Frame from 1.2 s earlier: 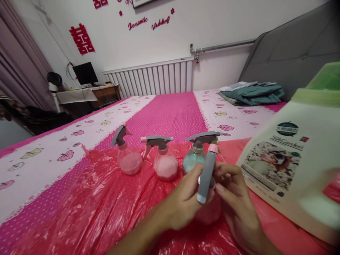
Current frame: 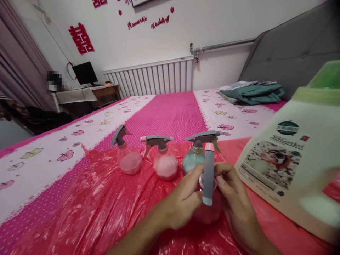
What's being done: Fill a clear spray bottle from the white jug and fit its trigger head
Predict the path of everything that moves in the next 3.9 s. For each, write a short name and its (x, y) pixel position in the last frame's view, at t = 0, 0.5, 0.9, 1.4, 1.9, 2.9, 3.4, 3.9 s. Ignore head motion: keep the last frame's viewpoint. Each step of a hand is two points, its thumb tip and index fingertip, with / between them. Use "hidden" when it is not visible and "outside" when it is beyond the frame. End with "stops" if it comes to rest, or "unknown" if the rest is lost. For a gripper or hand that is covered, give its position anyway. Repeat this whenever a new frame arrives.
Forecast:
left hand: (216, 188)/(224, 183) (218, 190)/(221, 186) (214, 189)/(224, 172) (211, 183)/(227, 176) (215, 188)/(225, 175) (211, 185)/(222, 186) (222, 193)/(221, 184) (217, 184)/(224, 182)

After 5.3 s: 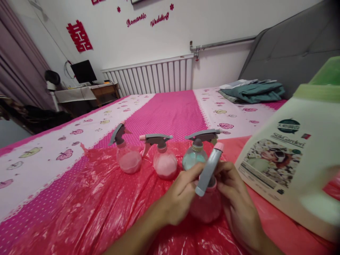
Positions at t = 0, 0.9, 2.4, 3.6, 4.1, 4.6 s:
left hand: (208, 176)/(227, 175) (214, 180)/(227, 167) (213, 188)/(225, 172) (211, 180)/(227, 172) (211, 179)/(221, 186) (212, 180)/(222, 181)
right hand: (214, 177)/(215, 178) (216, 172)/(213, 173) (218, 173)/(213, 174) (218, 172)/(215, 169) (217, 174)/(209, 168) (216, 174)/(208, 168)

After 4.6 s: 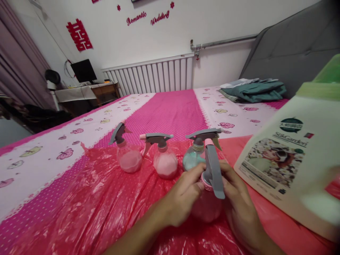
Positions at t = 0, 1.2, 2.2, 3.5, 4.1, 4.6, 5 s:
left hand: (213, 179)/(223, 181) (211, 179)/(226, 176) (220, 183)/(221, 163) (212, 176)/(214, 170) (211, 178)/(208, 176) (219, 191)/(208, 175) (218, 190)/(211, 176)
right hand: (217, 174)/(208, 168) (217, 175)/(208, 169) (213, 176)/(206, 169) (212, 178)/(207, 168) (216, 177)/(212, 171) (216, 177)/(212, 172) (219, 178)/(215, 171)

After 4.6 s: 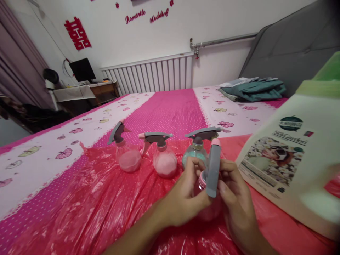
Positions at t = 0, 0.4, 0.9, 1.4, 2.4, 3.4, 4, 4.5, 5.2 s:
left hand: (218, 189)/(207, 174) (217, 189)/(210, 175) (216, 186)/(215, 176) (212, 183)/(218, 179) (208, 177)/(221, 184) (204, 174)/(214, 173) (205, 174)/(212, 166) (205, 173)/(221, 166) (206, 172)/(218, 157)
right hand: (215, 176)/(211, 171) (218, 177)/(214, 169) (231, 170)/(235, 165) (233, 172)/(229, 167) (225, 170)/(218, 169) (215, 173)/(210, 172) (210, 176)/(203, 173) (205, 178)/(204, 170) (214, 174)/(205, 169)

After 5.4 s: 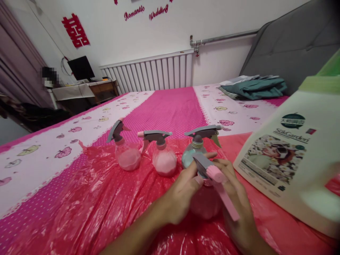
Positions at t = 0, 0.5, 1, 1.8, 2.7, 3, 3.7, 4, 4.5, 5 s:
left hand: (206, 172)/(217, 153) (208, 172)/(223, 158) (208, 168)/(226, 159) (206, 165)/(235, 165) (207, 179)/(232, 169) (204, 165)/(224, 163) (204, 166)/(215, 157) (208, 169)/(215, 157) (204, 170)/(218, 158) (203, 169)/(215, 165)
right hand: (215, 171)/(206, 169) (211, 172)/(201, 168) (211, 171)/(206, 171) (206, 170)/(202, 170) (205, 174)/(206, 168) (208, 175)/(209, 168) (207, 174)/(211, 165) (204, 174)/(210, 168) (200, 176)/(208, 168) (207, 174)/(200, 164)

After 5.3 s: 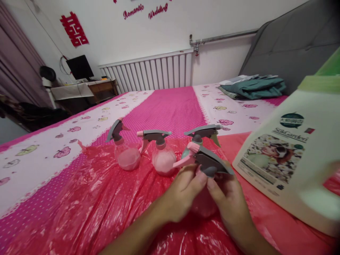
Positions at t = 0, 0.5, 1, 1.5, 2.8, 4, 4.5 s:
left hand: (208, 169)/(220, 167) (208, 169)/(223, 164) (206, 170)/(218, 161) (203, 170)/(215, 162) (204, 169)/(214, 160) (204, 169)/(215, 166) (207, 173)/(214, 167)
right hand: (204, 173)/(202, 165) (204, 174)/(197, 166) (204, 173)/(195, 162) (204, 174)/(196, 161) (203, 173)/(197, 165) stops

